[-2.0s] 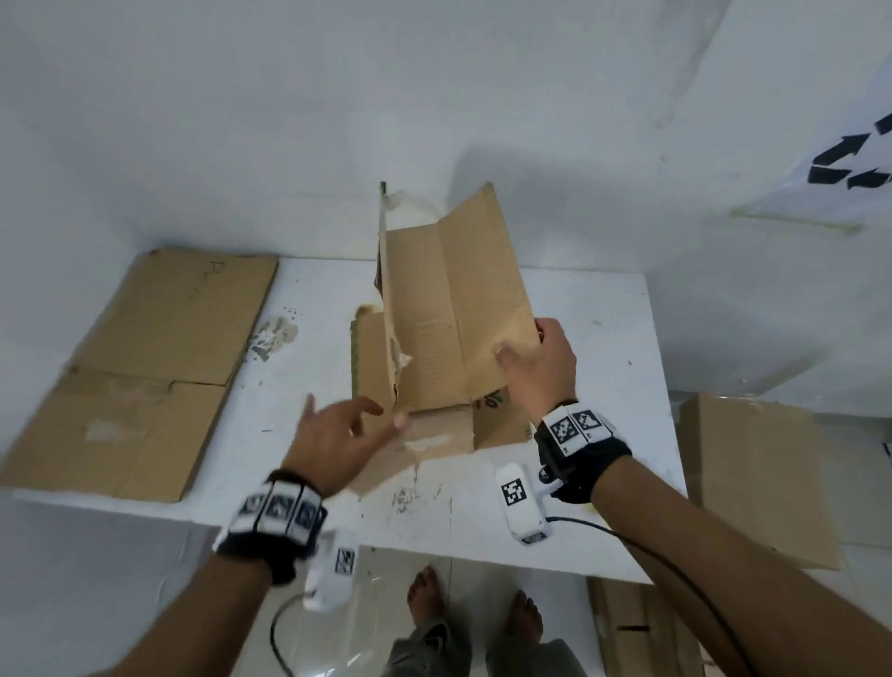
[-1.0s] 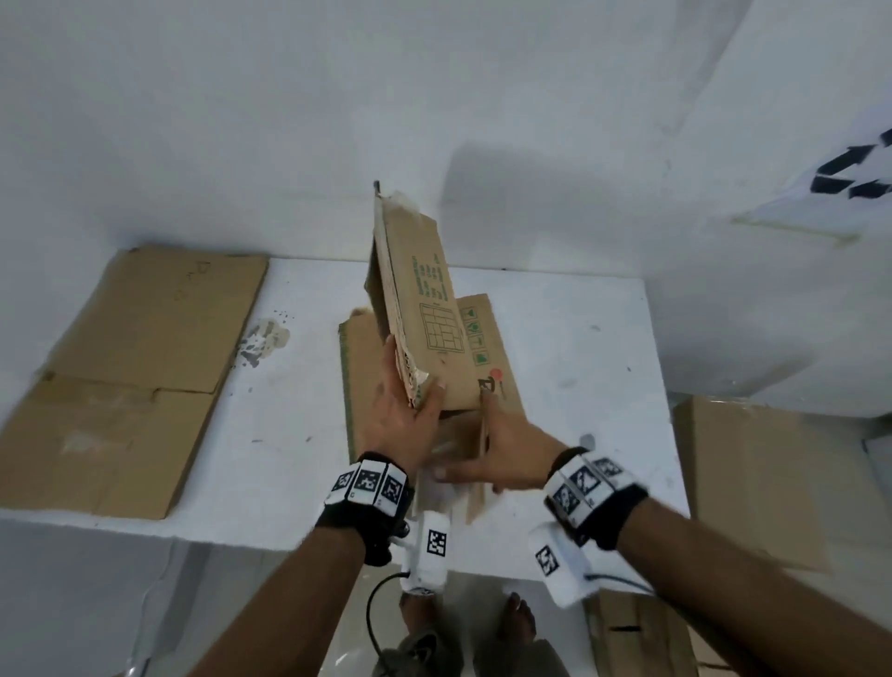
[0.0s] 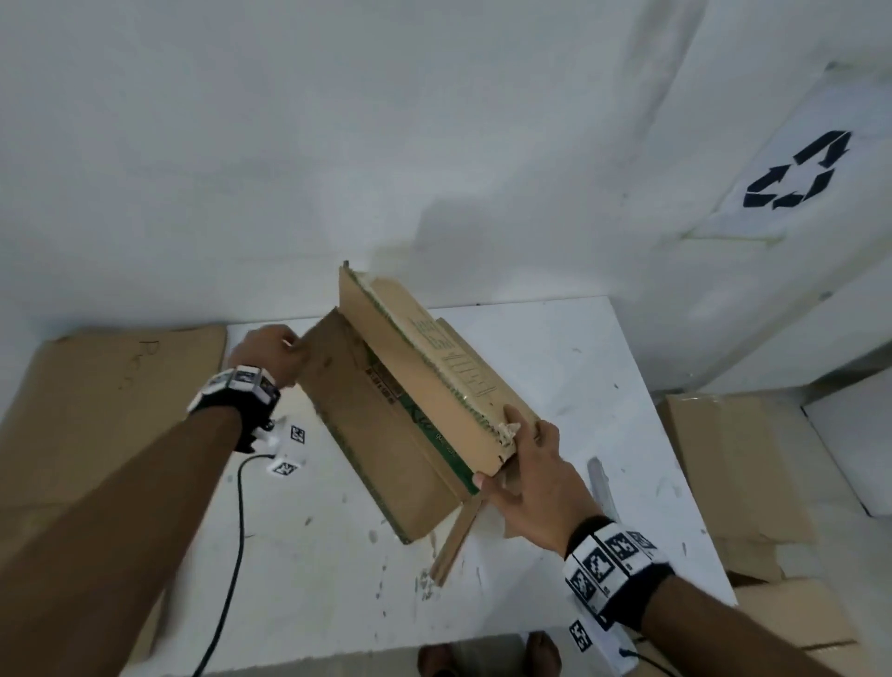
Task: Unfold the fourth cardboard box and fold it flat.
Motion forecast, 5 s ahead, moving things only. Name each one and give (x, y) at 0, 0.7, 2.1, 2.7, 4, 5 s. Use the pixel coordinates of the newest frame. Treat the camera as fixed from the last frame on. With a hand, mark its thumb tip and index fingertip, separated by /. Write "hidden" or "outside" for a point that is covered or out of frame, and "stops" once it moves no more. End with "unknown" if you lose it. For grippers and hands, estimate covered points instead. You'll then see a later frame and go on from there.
brown cardboard box with green print (fourth): (415, 405) (360, 387) (355, 434) (306, 438) (363, 436) (160, 457)
left hand: (318, 349)/(298, 351) (366, 417)/(338, 410) (320, 464)/(294, 482) (323, 498)/(258, 460) (404, 520)/(371, 480) (144, 574)/(110, 579)
right hand: (476, 478)/(508, 405) (414, 480)/(408, 458) (448, 417)/(483, 418) (465, 506)/(455, 428) (405, 523)/(427, 477) (351, 485)/(339, 447)

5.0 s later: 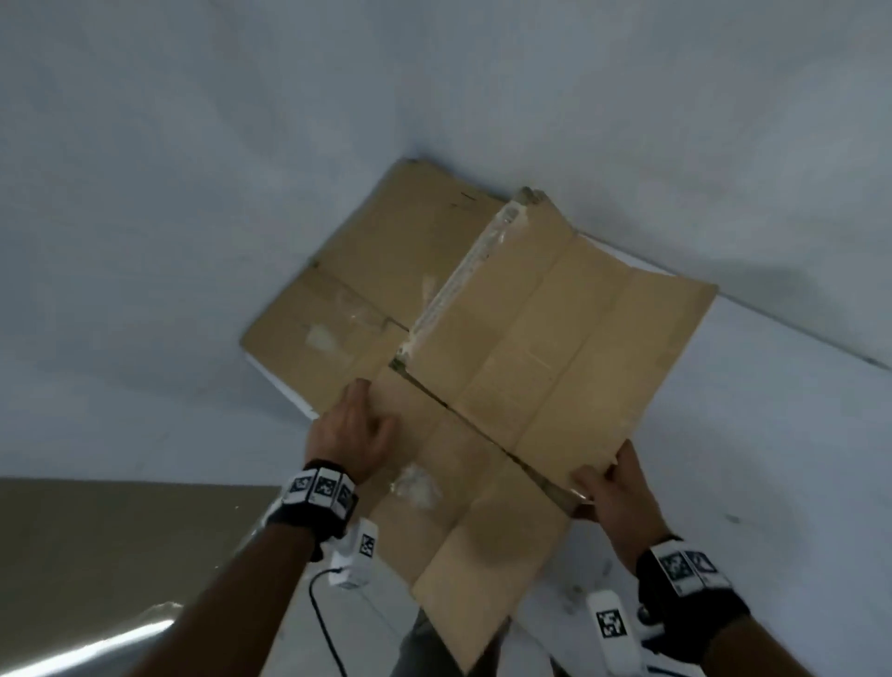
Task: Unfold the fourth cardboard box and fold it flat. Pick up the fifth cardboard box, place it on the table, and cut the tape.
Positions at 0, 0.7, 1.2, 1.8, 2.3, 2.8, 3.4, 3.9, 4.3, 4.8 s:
brown cardboard box with green print (fourth): (502, 412) (328, 254) (474, 421) stops
brown cardboard box marked PICO (fifth): outside outside outside outside outside hidden outside (849, 675) outside outside
grey and green utility knife: outside outside outside outside outside outside outside outside (813, 667) (749, 613)
left hand: (392, 414)/(370, 395) (377, 405)/(370, 335) (580, 573)/(581, 548) outside outside outside (667, 504)/(601, 451) (666, 518)/(647, 417) (719, 666)/(673, 511) (710, 649)/(676, 514)
right hand: (575, 468)/(586, 424) (442, 357)/(462, 340) outside outside outside unknown

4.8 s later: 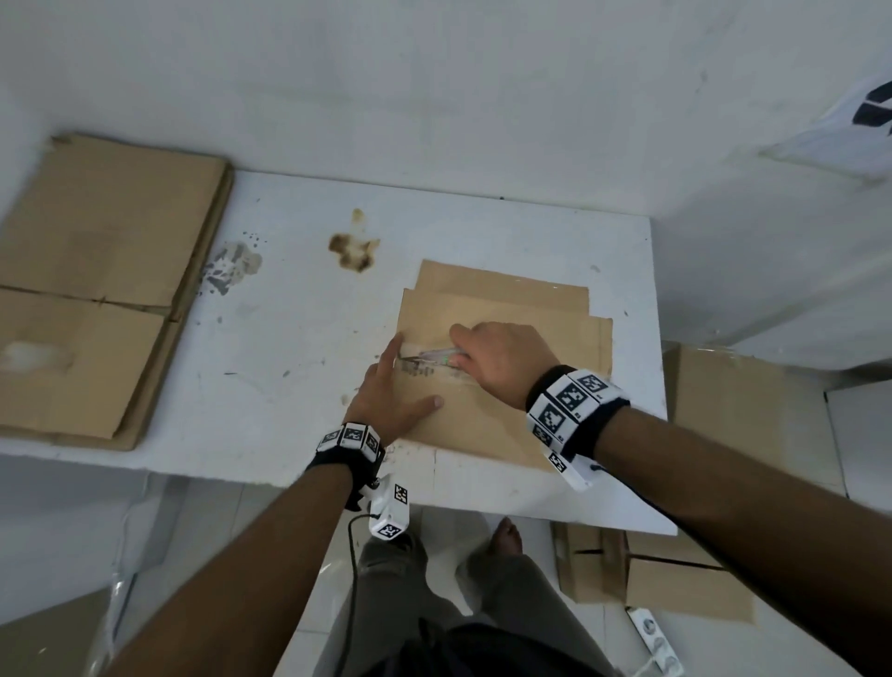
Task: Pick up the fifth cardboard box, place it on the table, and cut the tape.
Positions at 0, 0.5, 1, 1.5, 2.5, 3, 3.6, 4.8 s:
brown cardboard box marked PICO (fifth): (499, 366) (503, 368) (517, 373) (519, 373) (517, 375) (521, 376) (538, 378) (560, 375)
grey and green utility knife: (443, 356) (466, 363) (484, 372) (480, 372) (570, 384) (636, 397) (648, 400) (651, 403)
left hand: (445, 400)/(400, 333) (442, 399)/(398, 331) (450, 400)/(421, 346) (465, 402)/(431, 345) (478, 401)/(443, 349) (478, 403)/(443, 350) (603, 428)/(560, 393) (583, 381)/(569, 345)
right hand: (451, 352)/(464, 346) (480, 355)/(495, 358) (503, 363)/(512, 364) (510, 367)/(502, 366) (596, 380)/(586, 381) (668, 393)/(649, 395) (685, 403)/(664, 394) (677, 421)/(662, 417)

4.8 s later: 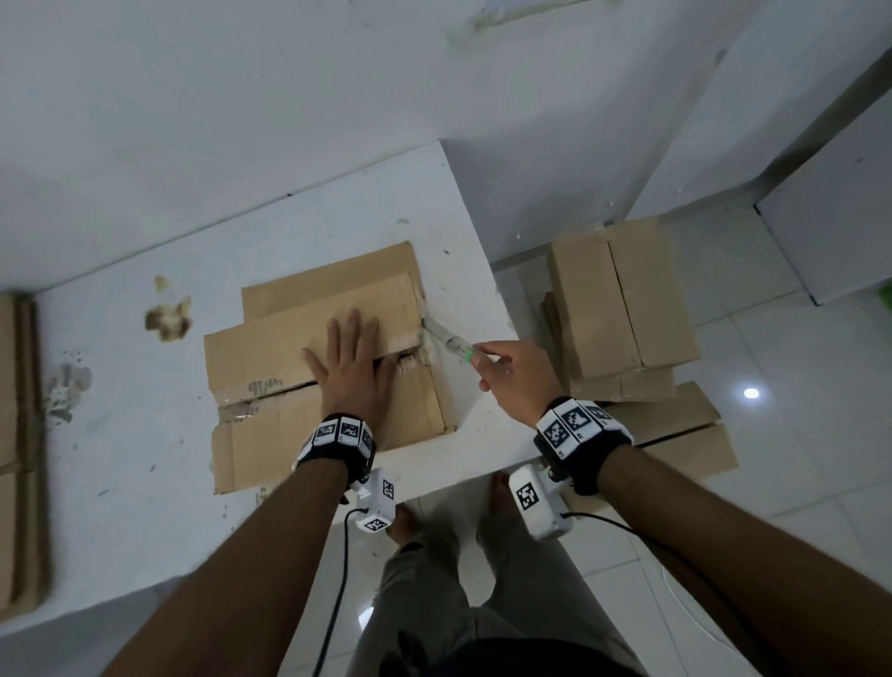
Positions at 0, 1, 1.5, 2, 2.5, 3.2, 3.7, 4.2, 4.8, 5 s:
brown cardboard box marked PICO (fifth): (328, 371) (316, 370) (312, 383) (245, 497) (223, 501) (219, 499) (132, 515) (121, 503) (101, 514) (107, 521)
grey and green utility knife: (457, 345) (438, 380) (270, 316) (213, 480) (144, 449) (131, 427) (174, 387) (224, 459) (201, 440) (183, 441)
left hand: (393, 352)/(373, 321) (338, 359)/(344, 327) (264, 479)/(269, 504) (221, 465)/(126, 418) (206, 479)/(127, 415) (184, 486)/(119, 421) (98, 462)/(114, 409) (214, 507)/(150, 443) (177, 508)/(128, 482) (171, 510)/(137, 475)
right hand: (479, 353)/(473, 352) (457, 373)/(473, 373) (303, 319)/(314, 301) (253, 488)/(249, 477) (174, 432)/(175, 420) (159, 405)/(168, 392) (192, 385)/(227, 385) (232, 443)/(238, 450) (236, 434)/(236, 433) (219, 427)/(231, 434)

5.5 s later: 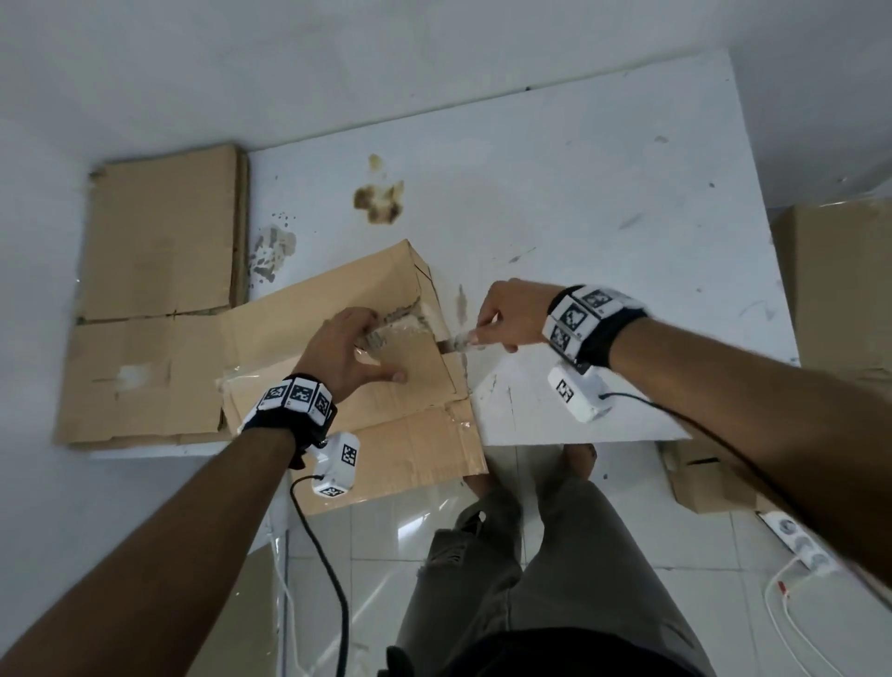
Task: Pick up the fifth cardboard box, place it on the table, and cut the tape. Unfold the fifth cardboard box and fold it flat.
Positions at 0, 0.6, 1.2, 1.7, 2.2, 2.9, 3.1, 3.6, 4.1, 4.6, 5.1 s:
brown cardboard box marked PICO (fifth): (355, 374) (332, 351) (318, 258) (307, 251) (193, 264) (262, 241) (262, 222) (286, 215) (323, 228) (353, 262) (358, 272)
grey and green utility knife: (463, 341) (518, 294) (545, 312) stops
left hand: (407, 378)/(376, 330) (389, 398)/(392, 388) (325, 303)/(318, 295) (252, 244)/(279, 245) (307, 355)/(265, 297) (298, 259)/(267, 234) (321, 239)/(278, 209) (295, 239)/(268, 203) (332, 264)/(308, 256) (343, 228)/(294, 181) (350, 250)/(307, 196)
right hand: (461, 334)/(485, 346) (516, 318)/(524, 284) (420, 305)/(476, 282) (374, 290)/(407, 279) (192, 263)/(220, 303) (331, 342)/(380, 292) (316, 252)/(360, 229) (371, 216)/(390, 240) (377, 214)/(423, 219) (338, 210)/(346, 146) (353, 231)/(358, 164)

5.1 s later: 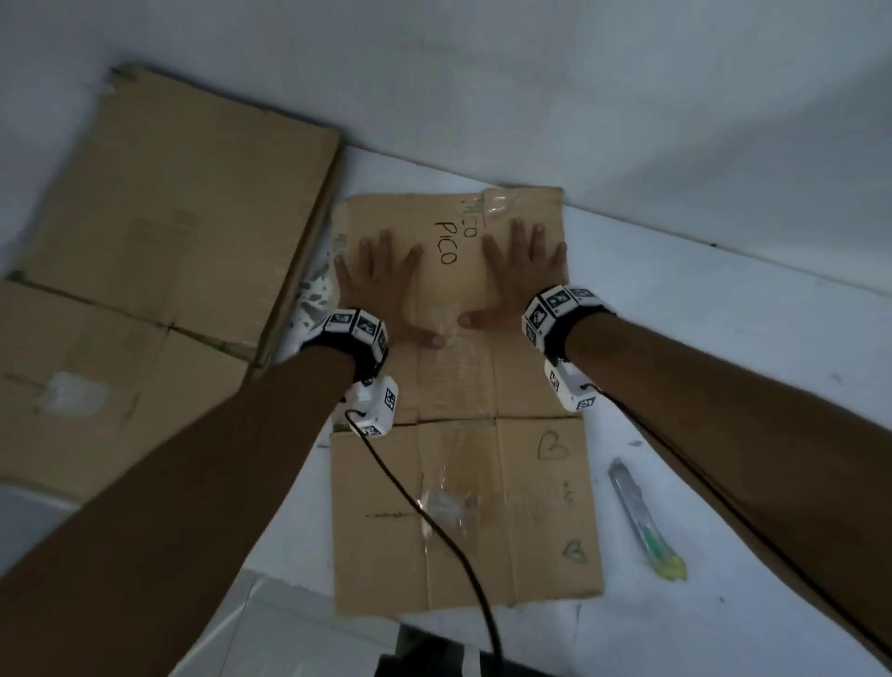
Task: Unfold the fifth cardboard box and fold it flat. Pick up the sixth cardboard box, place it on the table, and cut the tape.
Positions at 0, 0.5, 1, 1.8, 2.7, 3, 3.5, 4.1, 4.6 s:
brown cardboard box marked PICO (fifth): (460, 398) (452, 432) (456, 454) (36, 356) (39, 332) (60, 376) hidden hidden hidden
left hand: (446, 345)/(414, 247) (436, 580)/(389, 446) (358, 525)/(332, 504) (80, 474)/(5, 371) (88, 462)/(63, 366) (301, 605)/(298, 559) outside outside/(880, 635) outside
right hand: (458, 323)/(491, 238) (466, 546)/(509, 442) (547, 428)/(558, 419) (179, 400)/(264, 341) (139, 413)/(195, 368) (407, 614)/(438, 590) outside outside outside

